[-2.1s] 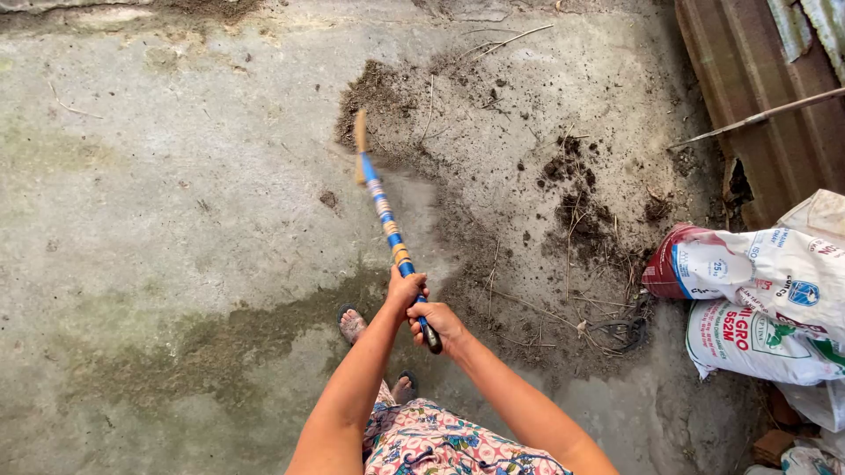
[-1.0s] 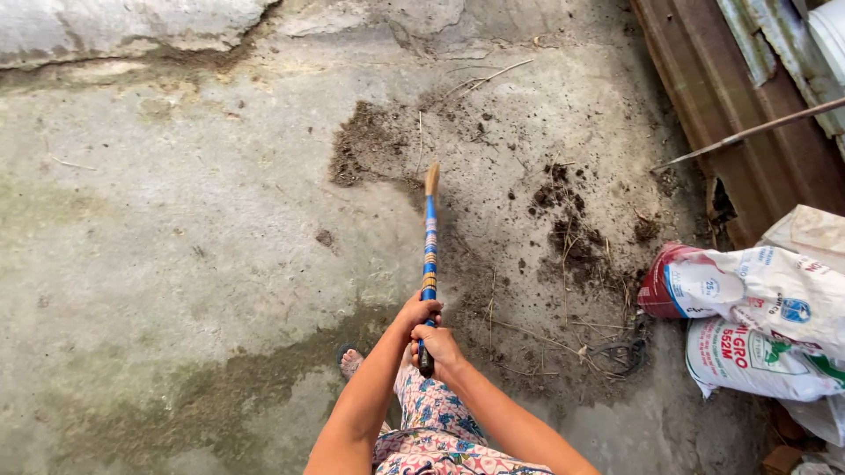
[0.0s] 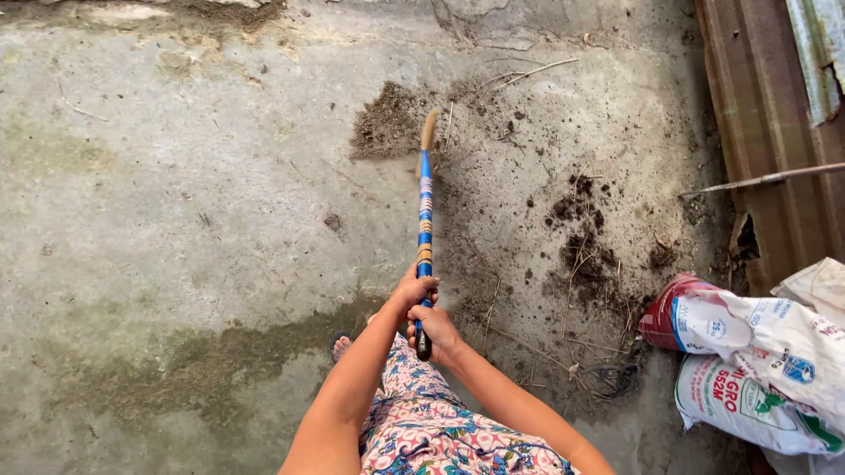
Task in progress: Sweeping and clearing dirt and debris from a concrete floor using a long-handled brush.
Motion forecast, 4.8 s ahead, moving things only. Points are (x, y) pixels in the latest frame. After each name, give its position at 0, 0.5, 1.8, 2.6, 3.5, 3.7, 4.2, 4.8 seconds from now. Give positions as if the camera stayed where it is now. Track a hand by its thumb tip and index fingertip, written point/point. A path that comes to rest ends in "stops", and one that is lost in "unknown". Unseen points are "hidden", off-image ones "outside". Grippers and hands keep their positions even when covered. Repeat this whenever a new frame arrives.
blue-handled straw broom: (425, 215) (440, 232) (380, 203) (423, 228) (447, 234) (456, 221) (460, 197) (435, 171)
left hand: (441, 281)/(432, 268) (456, 285)/(447, 280) (421, 251)/(405, 245) (450, 287)/(434, 275) (459, 287)/(447, 274) (458, 285)/(450, 274) (467, 252)/(458, 240) (459, 226)/(444, 218)
right hand: (409, 313)/(412, 316) (428, 307)/(429, 312) (409, 277)/(412, 281) (431, 310)/(432, 314) (435, 304)/(436, 309) (427, 310)/(429, 313) (451, 263)/(452, 268) (446, 240)/(450, 245)

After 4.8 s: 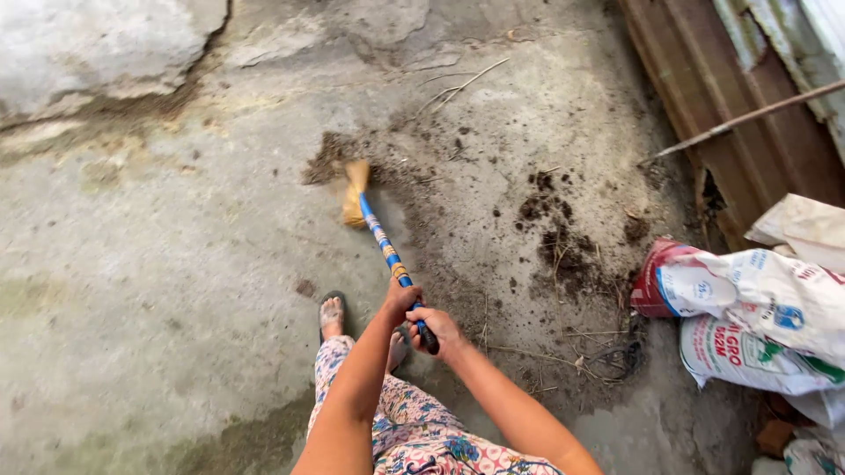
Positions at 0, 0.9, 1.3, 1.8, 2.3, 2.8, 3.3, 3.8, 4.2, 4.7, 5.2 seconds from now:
blue-handled straw broom: (382, 240) (310, 212) (338, 190) (365, 210) (314, 167) (377, 177) (361, 195) (414, 180) (394, 196) (390, 184) (432, 198)
left hand: (420, 285)/(405, 277) (356, 259)/(337, 253) (366, 254)/(356, 243) (390, 266)/(378, 254) (360, 227)/(347, 218) (395, 228)/(390, 224) (398, 248)/(385, 242) (420, 256)/(413, 246) (412, 250)/(402, 243) (416, 258)/(407, 246) (434, 262)/(429, 256)
right hand: (408, 312)/(413, 316) (339, 279)/(343, 285) (338, 288)/(340, 290) (362, 285)/(364, 290) (337, 264)/(343, 268) (363, 239)/(369, 243) (379, 264)/(385, 270) (385, 277)/(389, 283) (391, 258)/(397, 262) (391, 276)/(396, 281) (402, 275)/(407, 279)

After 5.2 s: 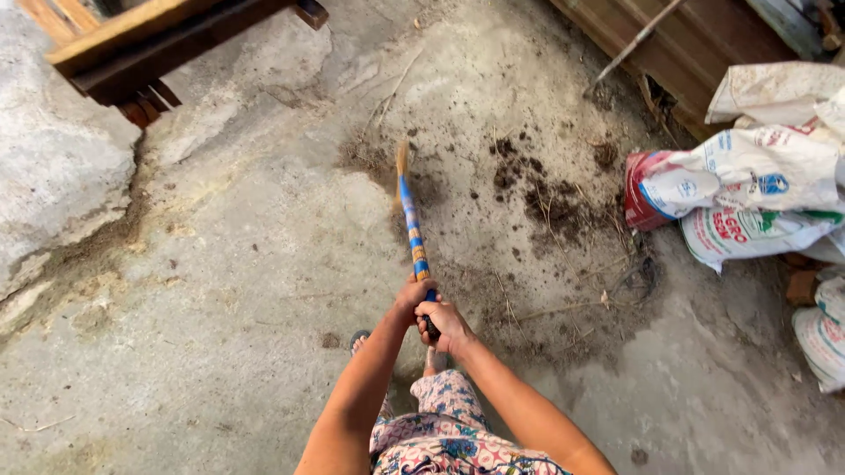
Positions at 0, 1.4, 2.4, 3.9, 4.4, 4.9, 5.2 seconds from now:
blue-handled straw broom: (412, 224) (471, 306) (415, 322) (423, 353) (442, 340) (426, 357) (453, 357)
left hand: (438, 280)/(431, 275) (479, 378)/(478, 385) (377, 388)/(366, 388) (389, 400)/(382, 390) (419, 374)/(407, 372) (393, 397)/(382, 390) (423, 413)/(415, 399)
right hand: (416, 310)/(422, 312) (457, 414)/(463, 420) (326, 405)/(322, 418) (346, 413)/(341, 426) (388, 378)/(388, 389) (357, 391)/(353, 403) (389, 417)/(383, 425)

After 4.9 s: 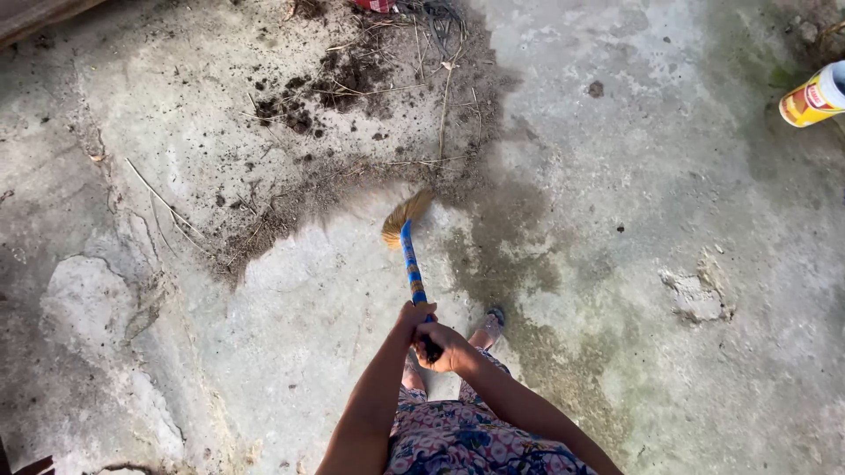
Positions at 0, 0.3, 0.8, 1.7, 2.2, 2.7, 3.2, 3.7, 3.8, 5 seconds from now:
blue-handled straw broom: (411, 261) (416, 238) (469, 245) (423, 208) (510, 222) (481, 180) (524, 179) (489, 133) (515, 132) (524, 120)
left hand: (439, 300)/(431, 307) (458, 278)/(446, 281) (485, 280)/(477, 284) (463, 246)/(450, 247) (524, 271)/(502, 258) (528, 236)/(508, 230) (542, 222)/(530, 227) (543, 191)/(519, 191) (557, 196)/(535, 192) (546, 167)/(527, 166)
right hand: (413, 333)/(420, 339) (441, 312)/(445, 319) (468, 298)/(477, 306) (454, 272)/(462, 277) (508, 285)/(513, 291) (539, 260)/(548, 262) (537, 230)/(541, 236) (552, 206)/(560, 211) (561, 209)/(564, 213) (531, 166)/(537, 168)

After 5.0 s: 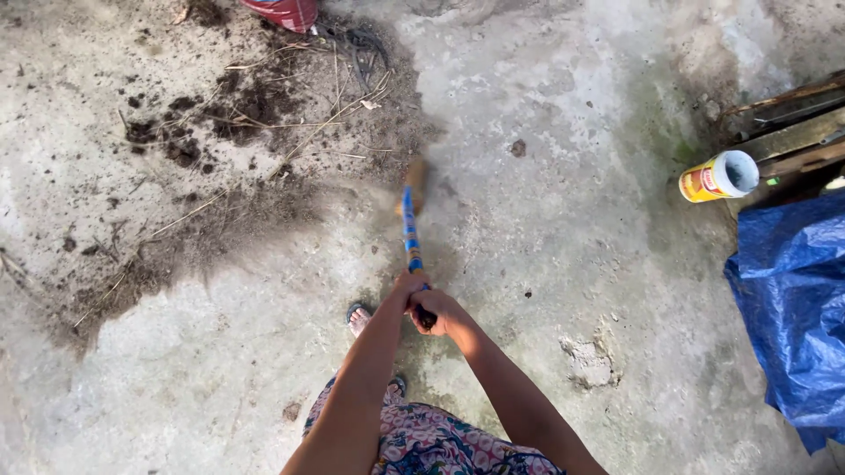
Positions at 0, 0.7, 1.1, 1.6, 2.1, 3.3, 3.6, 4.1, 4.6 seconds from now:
blue-handled straw broom: (411, 235) (438, 212) (343, 192) (365, 227) (368, 167) (387, 180) (343, 156) (437, 143) (411, 134)
left hand: (434, 282)/(416, 275) (451, 260)/(439, 254) (401, 241)/(382, 233) (399, 274)/(383, 275) (426, 229)/(407, 225) (417, 221)/(395, 227) (412, 209)/(387, 207) (466, 177)/(443, 175) (465, 194)/(441, 189)
right hand: (407, 300)/(412, 304) (426, 282)/(428, 286) (401, 268)/(410, 275) (380, 302)/(382, 308) (420, 264)/(424, 269) (400, 252)/(408, 255) (412, 226)/(421, 232) (438, 194)/(443, 196) (458, 217)/(457, 222)

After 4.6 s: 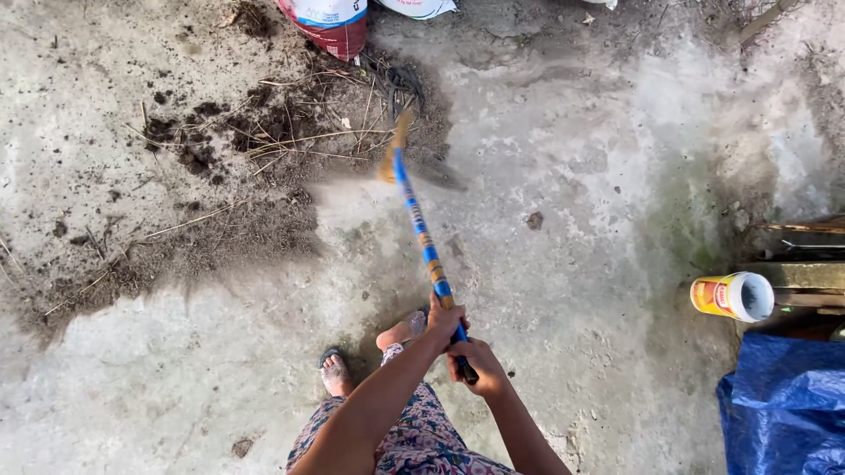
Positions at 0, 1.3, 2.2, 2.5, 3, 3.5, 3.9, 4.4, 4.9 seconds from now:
blue-handled straw broom: (422, 235) (466, 222) (466, 190) (408, 174) (409, 178) (363, 146) (475, 153) (328, 133) (468, 112)
left hand: (465, 307)/(443, 290) (479, 265)/(465, 259) (486, 228)/(476, 236) (465, 225)/(447, 219) (434, 218)/(428, 225) (438, 201)/(417, 202) (495, 201)/(484, 203) (423, 184)/(384, 190) (492, 156)/(471, 157)
right hand: (450, 346)/(448, 351) (455, 285)/(457, 289) (471, 249)/(474, 254) (474, 256)/(478, 264) (423, 250)/(432, 252) (453, 230)/(459, 230) (472, 212)/(476, 218) (438, 199)/(447, 202) (471, 174)/(475, 178)

